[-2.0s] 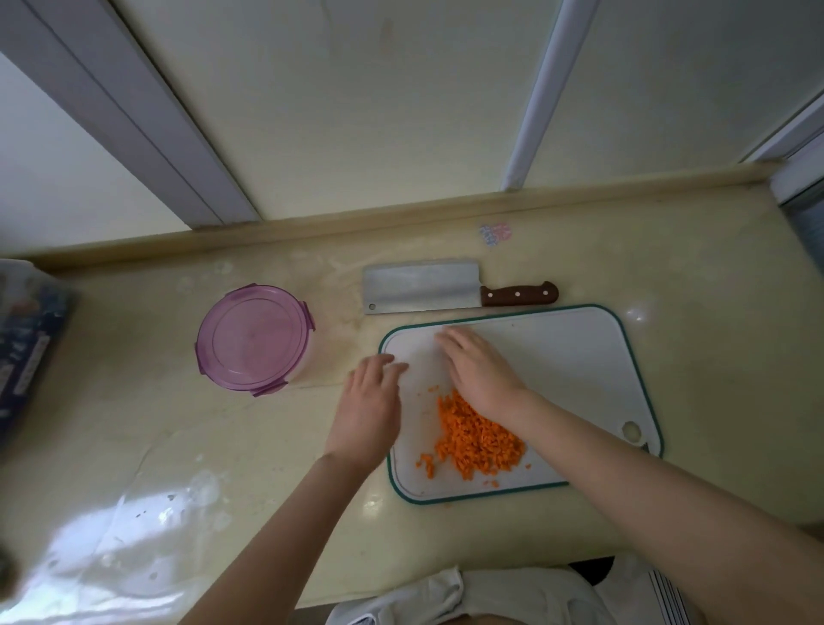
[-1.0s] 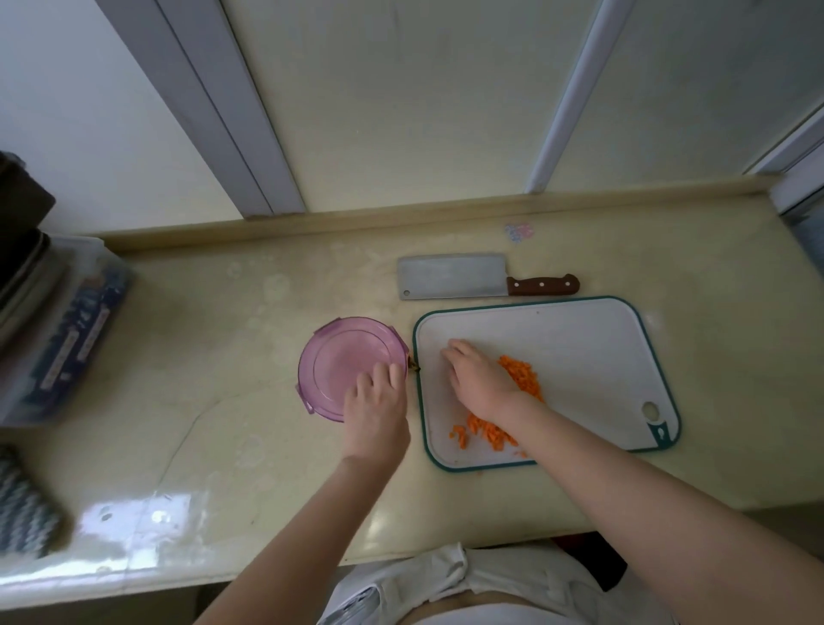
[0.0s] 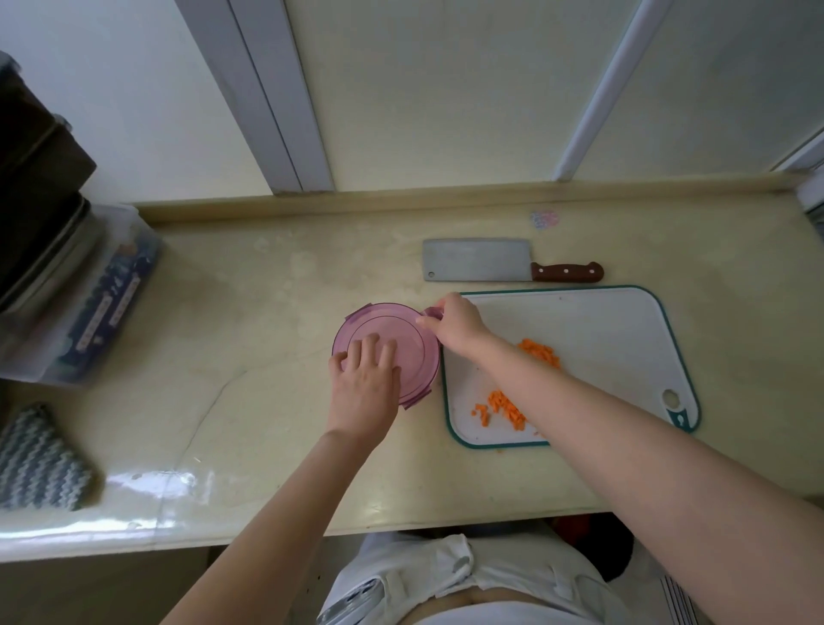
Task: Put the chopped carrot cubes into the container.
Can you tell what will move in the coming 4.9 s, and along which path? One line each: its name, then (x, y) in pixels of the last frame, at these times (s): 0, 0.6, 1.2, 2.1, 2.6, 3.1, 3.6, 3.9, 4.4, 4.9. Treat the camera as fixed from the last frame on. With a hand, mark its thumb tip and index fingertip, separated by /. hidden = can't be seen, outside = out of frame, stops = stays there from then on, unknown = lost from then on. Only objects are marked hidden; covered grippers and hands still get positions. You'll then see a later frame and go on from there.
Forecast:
round purple lid with clips: (385, 354) (397, 360) (401, 360) (399, 362) (398, 362) (399, 363) (401, 363) (402, 361) (401, 353) (330, 360)
round clear plastic container: (386, 360) (399, 364) (403, 364) (401, 365) (400, 366) (400, 366) (401, 365) (402, 361) (407, 360) (406, 355)
left hand: (388, 367)/(386, 354) (360, 346)/(362, 329) (358, 337)/(352, 340) (366, 331)/(341, 340) (373, 381)/(368, 405) (373, 384)/(370, 406) (383, 425)/(398, 407) (385, 434)/(392, 418) (390, 411)/(396, 401) (332, 398)/(350, 385)
right hand: (416, 317)/(431, 324) (431, 368)/(440, 365) (440, 352)/(448, 355) (419, 379)/(407, 327) (419, 380)/(409, 328) (418, 380)/(409, 329) (423, 367)/(440, 314) (452, 394)/(451, 386) (440, 392)/(434, 400) (440, 382)/(453, 373)

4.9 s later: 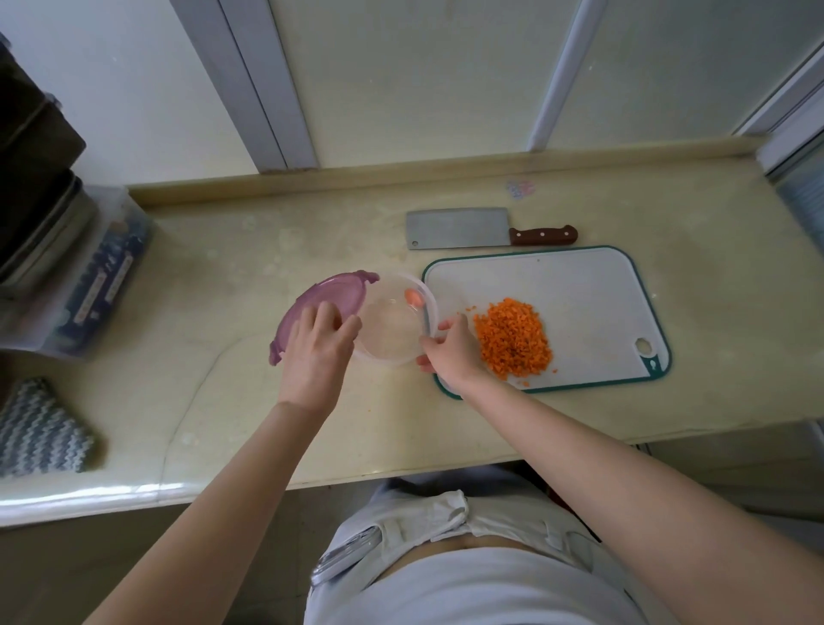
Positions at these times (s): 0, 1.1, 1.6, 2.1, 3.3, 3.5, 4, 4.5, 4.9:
round purple lid with clips: (319, 316) (277, 345) stops
round clear plastic container: (393, 318) (378, 330) (352, 334) stops
white cutting board with green rim: (545, 320) (545, 320) (539, 321) (548, 320) (529, 291) (511, 295) (503, 305) (501, 322) (495, 314)
pile of chopped carrot cubes: (512, 338) (512, 338) (512, 338) (512, 338) (509, 309) (495, 308) (485, 318) (479, 334) (475, 328)
left hand: (323, 353)/(339, 337) (403, 346)/(420, 327) (460, 351)/(439, 322) (455, 340)/(422, 316) (412, 305)/(409, 302) (394, 303)/(403, 299) (382, 311)/(400, 317) (376, 313)/(397, 319) (374, 314)/(391, 328)
right hand: (425, 337)/(437, 328) (495, 343)/(495, 332) (564, 390)/(560, 384) (547, 391)/(542, 387) (527, 353)/(534, 329) (518, 351)/(515, 339) (552, 372)/(565, 310) (576, 362)/(589, 366) (513, 364)/(511, 354)

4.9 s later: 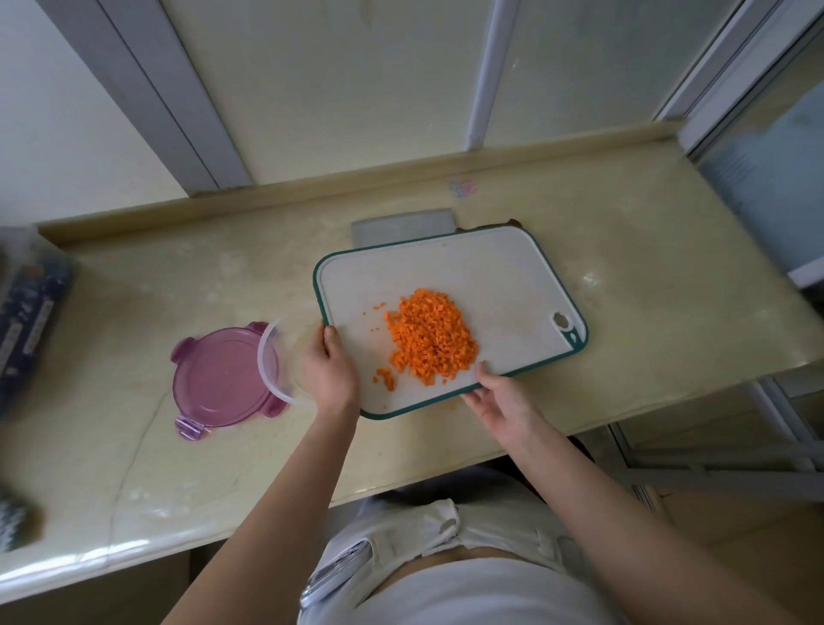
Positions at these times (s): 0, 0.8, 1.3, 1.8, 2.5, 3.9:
white cutting board with green rim: (448, 318) (450, 278) (445, 278) (442, 266) (433, 254) (456, 239)
pile of chopped carrot cubes: (430, 335) (407, 303) (409, 301) (403, 295) (383, 292) (390, 281)
left hand: (324, 333)/(343, 346) (444, 336)/(471, 301) (388, 354)/(414, 317) (367, 341)/(372, 314) (393, 336)/(392, 300) (431, 343)/(427, 301)
right hand: (471, 366)/(468, 356) (464, 328)/(466, 305) (456, 331)/(459, 312) (452, 320)/(455, 304) (441, 312)/(448, 292) (454, 302)/(464, 283)

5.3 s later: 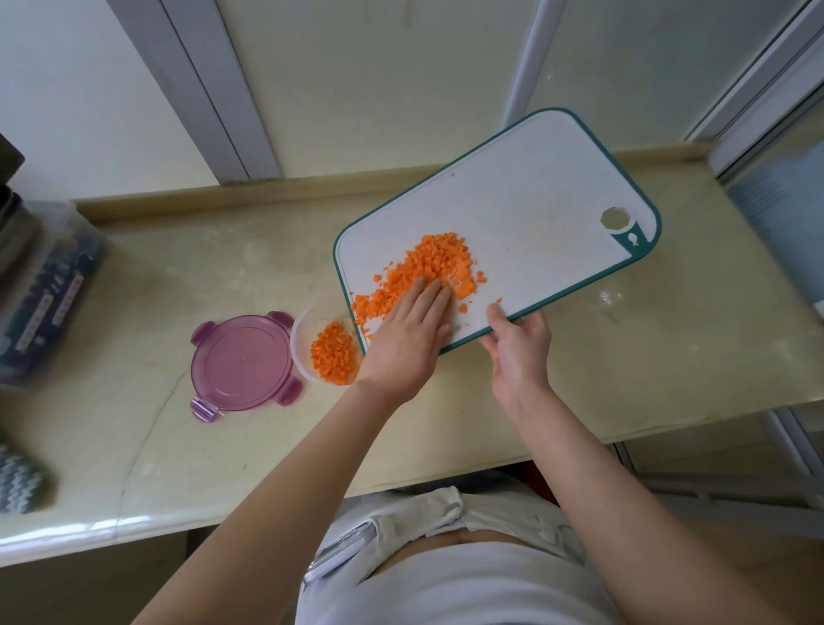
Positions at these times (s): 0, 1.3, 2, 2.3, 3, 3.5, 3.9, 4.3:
white cutting board with green rim: (493, 240) (504, 238) (508, 227) (512, 224) (495, 221) (490, 224) (489, 216) (496, 220)
pile of chopped carrot cubes: (421, 273) (422, 272) (424, 263) (426, 261) (396, 269) (374, 276) (370, 273) (359, 293)
left hand: (443, 322)/(437, 289) (417, 352)/(414, 323) (436, 339)/(439, 302) (399, 369)/(398, 332) (448, 274)/(452, 238) (398, 328)/(386, 299) (365, 324)/(364, 306) (452, 251)/(450, 211)

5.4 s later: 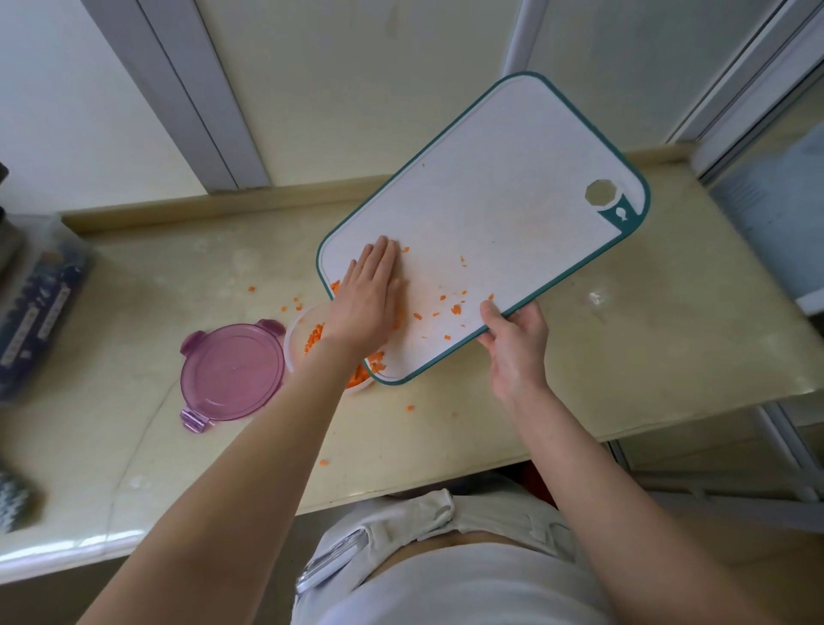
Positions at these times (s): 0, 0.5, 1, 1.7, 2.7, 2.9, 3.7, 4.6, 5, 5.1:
white cutting board with green rim: (483, 227) (484, 234) (479, 238) (461, 232) (475, 238) (476, 234) (478, 239) (492, 235) (526, 274) (534, 287)
pile of chopped carrot cubes: (337, 350) (338, 331) (358, 355) (319, 352) (319, 352) (319, 352) (319, 352) (319, 352) (337, 346) (338, 345)
left hand: (393, 280)/(388, 243) (366, 336)/(361, 315) (358, 308)/(356, 282) (394, 313)/(392, 279) (386, 321)/(371, 282) (420, 335)/(404, 287) (360, 300)/(349, 271) (338, 366)/(352, 357) (372, 378)/(369, 371) (369, 381)/(369, 371)
right hand: (479, 303)/(492, 291) (481, 306)/(494, 297) (478, 306)/(491, 297) (454, 297)/(467, 288) (469, 296)/(481, 287) (469, 296)/(480, 284) (474, 298)/(486, 295) (490, 292)/(502, 285) (530, 322)/(544, 312) (538, 332)/(552, 324)

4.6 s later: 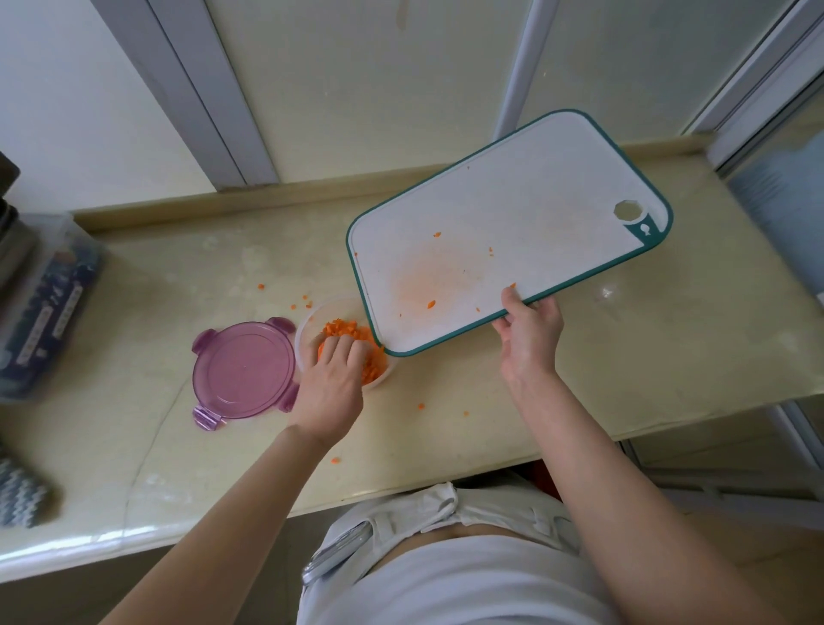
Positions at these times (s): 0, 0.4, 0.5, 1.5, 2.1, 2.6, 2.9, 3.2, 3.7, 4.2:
round purple lid with clips: (243, 370) (243, 370) (243, 370) (243, 370) (243, 370) (243, 369) (240, 367) (235, 353) (308, 331) (331, 352)
round clear plastic container: (344, 347) (351, 342) (352, 342) (362, 344) stops
white cutting board with green rim: (505, 232) (539, 271) (547, 284) (533, 324) stops
pile of chopped carrot cubes: (352, 349) (353, 345) (355, 344) (369, 347) (361, 357) stops
left hand: (349, 365)/(362, 355) (383, 376)/(379, 369) (379, 380)/(379, 370) (390, 374)/(389, 366) (336, 368)/(346, 352) (297, 401)/(278, 394) (273, 430)/(282, 400) (263, 398)/(278, 362) (341, 329)/(343, 332) (301, 339)/(299, 334)
right hand: (502, 290)/(516, 283) (543, 320)/(558, 310) (551, 330)/(566, 322) (557, 373)/(543, 401) (395, 351)/(410, 340) (406, 352)/(409, 349) (409, 351)/(410, 346) (407, 352)/(411, 347) (351, 388)/(332, 353) (379, 318)/(373, 318)

